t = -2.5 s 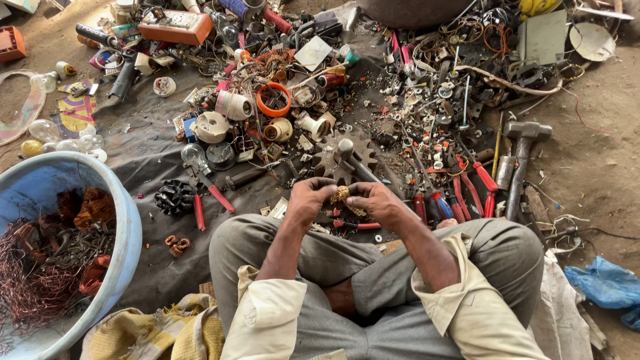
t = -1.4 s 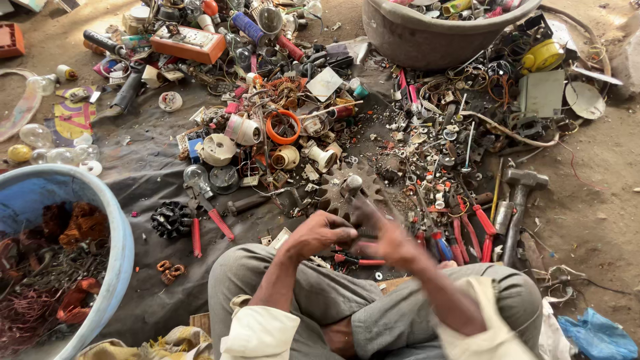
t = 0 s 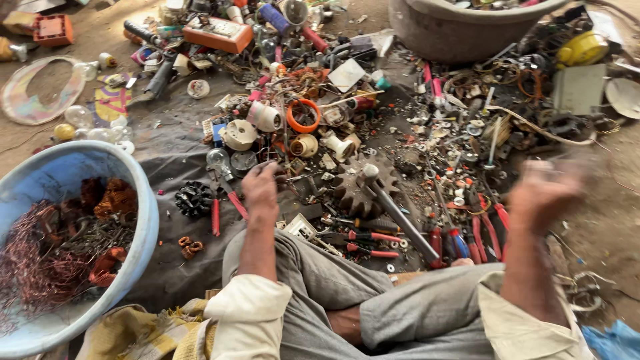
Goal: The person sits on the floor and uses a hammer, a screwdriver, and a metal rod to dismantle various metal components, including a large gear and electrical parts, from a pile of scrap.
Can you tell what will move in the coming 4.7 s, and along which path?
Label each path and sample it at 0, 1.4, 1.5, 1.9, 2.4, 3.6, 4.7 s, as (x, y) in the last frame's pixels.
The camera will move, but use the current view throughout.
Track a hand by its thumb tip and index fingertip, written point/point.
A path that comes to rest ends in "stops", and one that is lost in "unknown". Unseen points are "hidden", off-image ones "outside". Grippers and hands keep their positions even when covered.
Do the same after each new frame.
small hammer with dark handle: (394, 210) (383, 204) (382, 202) (391, 180) (376, 181) (381, 183) (368, 198)
copper wire coil on metal core: hidden hidden (299, 137) (339, 183) (341, 186) (348, 182) (341, 182)
left hand: (273, 162)/(275, 160) (299, 131)/(299, 139) (294, 139)/(295, 138) (324, 185)/(326, 183) (325, 192)/(326, 192) (341, 192)/(335, 184) (337, 184)/(329, 185)
right hand: (475, 190)/(475, 191) (382, 219)/(392, 202) (380, 218)/(390, 201) (386, 202)/(396, 186) (374, 199)/(379, 189) (378, 202)/(385, 181) (374, 220)/(383, 204)

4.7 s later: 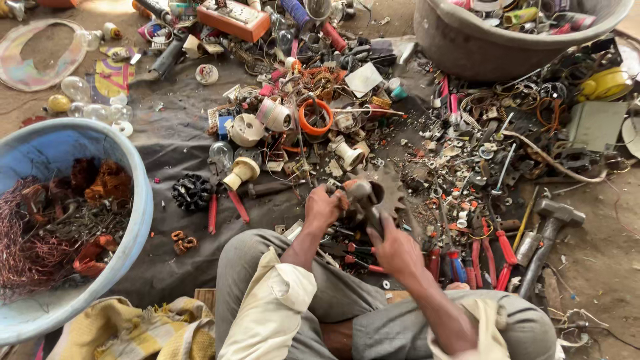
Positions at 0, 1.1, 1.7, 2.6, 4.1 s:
small hammer with dark handle: (370, 210) (387, 206) (384, 192) (380, 202) (413, 201)
copper wire coil on metal core: (345, 190) (351, 195) (356, 191) (353, 190) (357, 204)
left hand: (340, 193)/(332, 192) (339, 198)/(338, 195) (346, 196)/(337, 189) (338, 195)/(337, 186) (360, 196)/(366, 185)
right hand: (375, 234)/(385, 219) (382, 225)/(400, 208) (387, 218)/(401, 196) (388, 233)/(397, 211) (400, 211)/(395, 204)

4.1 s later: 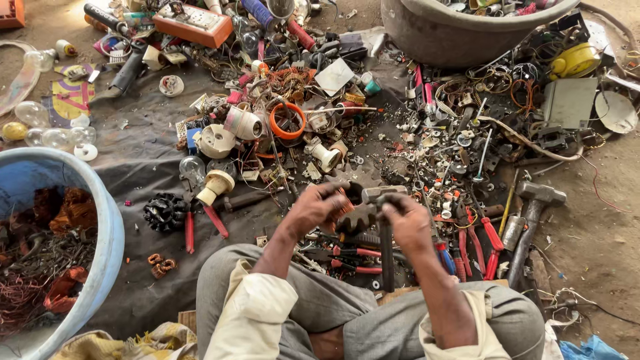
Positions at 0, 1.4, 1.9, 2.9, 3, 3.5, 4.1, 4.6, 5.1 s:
copper wire coil on metal core: (340, 205) (345, 206) (346, 213) (345, 211) (350, 210) (346, 211) (348, 215) (346, 214) (355, 216)
left hand: (343, 197)/(348, 184) (345, 193)/(347, 187) (352, 202)/(349, 182) (345, 191)/(340, 184) (344, 191)/(341, 187) (348, 195)/(346, 189) (351, 196)/(346, 188) (351, 195)/(347, 190) (352, 223)/(355, 193)
right hand: (384, 207)/(379, 201) (358, 219)/(357, 220) (357, 221)/(351, 198) (364, 214)/(360, 211) (377, 202)/(371, 197) (368, 207)/(376, 187) (358, 221)/(367, 197) (359, 217)/(357, 206) (361, 231)/(356, 210)

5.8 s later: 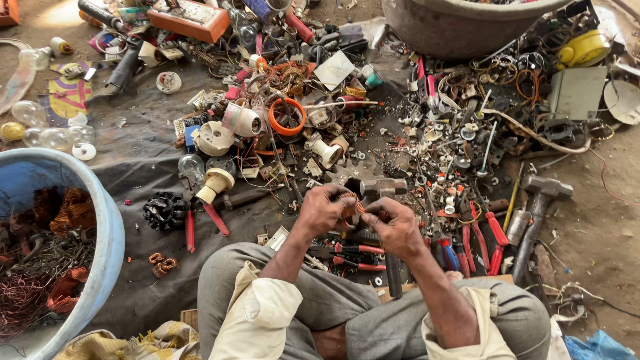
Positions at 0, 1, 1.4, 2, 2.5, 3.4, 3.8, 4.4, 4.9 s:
left hand: (354, 198)/(353, 195) (354, 194)/(357, 191) (345, 189)/(350, 190) (357, 203)/(349, 196) (350, 186)/(346, 188) (344, 186)/(344, 185) (359, 204)/(360, 198) (358, 204)/(360, 201) (345, 200)/(351, 191)
right hand: (366, 217)/(365, 215) (397, 192)/(390, 178) (369, 213)/(366, 208) (367, 225)/(374, 182) (357, 217)/(368, 202) (376, 201)/(373, 198) (375, 209)/(376, 199) (389, 193)/(385, 189) (390, 196)/(389, 191)

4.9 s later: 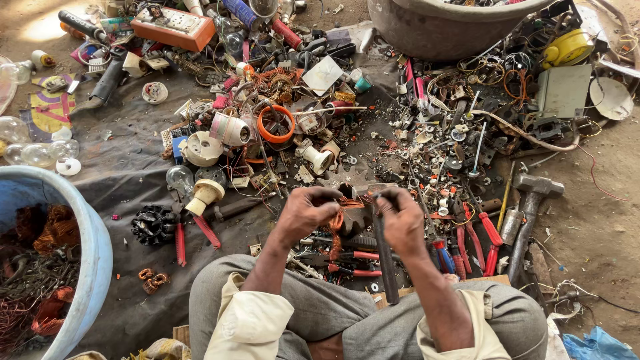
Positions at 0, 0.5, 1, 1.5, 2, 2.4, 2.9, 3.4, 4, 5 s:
copper wire coil on metal core: (340, 216) (354, 220) (352, 220) (353, 224) (350, 215) (351, 225) (351, 231) (349, 236) (334, 234) (346, 207)
left hand: (335, 207)/(341, 197) (345, 211)/(349, 201) (360, 218)/(354, 209) (350, 207)/(348, 210) (342, 201)/(343, 210) (350, 216)/(351, 222) (352, 217)/(351, 223) (351, 229)/(348, 239) (334, 205)/(337, 211) (353, 203)/(351, 207)
right hand: (381, 201)/(380, 196) (369, 207)/(365, 206) (366, 209)/(367, 207) (364, 209)/(365, 208) (379, 213)/(377, 207) (357, 220)/(357, 211) (363, 213)/(360, 212) (360, 223)/(355, 216) (364, 206)/(359, 212) (351, 225)/(355, 207)

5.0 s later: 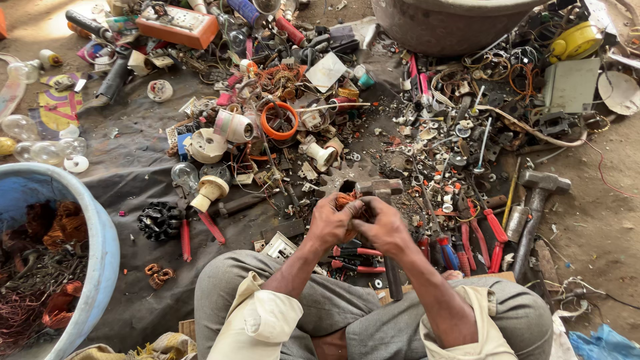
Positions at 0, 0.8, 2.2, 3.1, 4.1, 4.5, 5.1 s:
small hammer with dark handle: (384, 200) (384, 200) (381, 198) (362, 198) (377, 196) (369, 196) (357, 215)
copper wire coil on metal core: (348, 205) (348, 210) (323, 194) (321, 198) (327, 194) (323, 191) (315, 188)
left hand: (356, 201)/(353, 205) (356, 215)/(355, 193) (313, 184)/(306, 181) (310, 185)/(309, 182) (316, 182)/(309, 178) (312, 178)/(311, 175) (310, 177)/(310, 174)
right hand: (353, 223)/(357, 205) (361, 219)/(358, 185) (377, 223)/(382, 203) (365, 219)/(372, 198) (374, 221)/(388, 195) (367, 218)/(376, 192) (355, 234)/(362, 210)

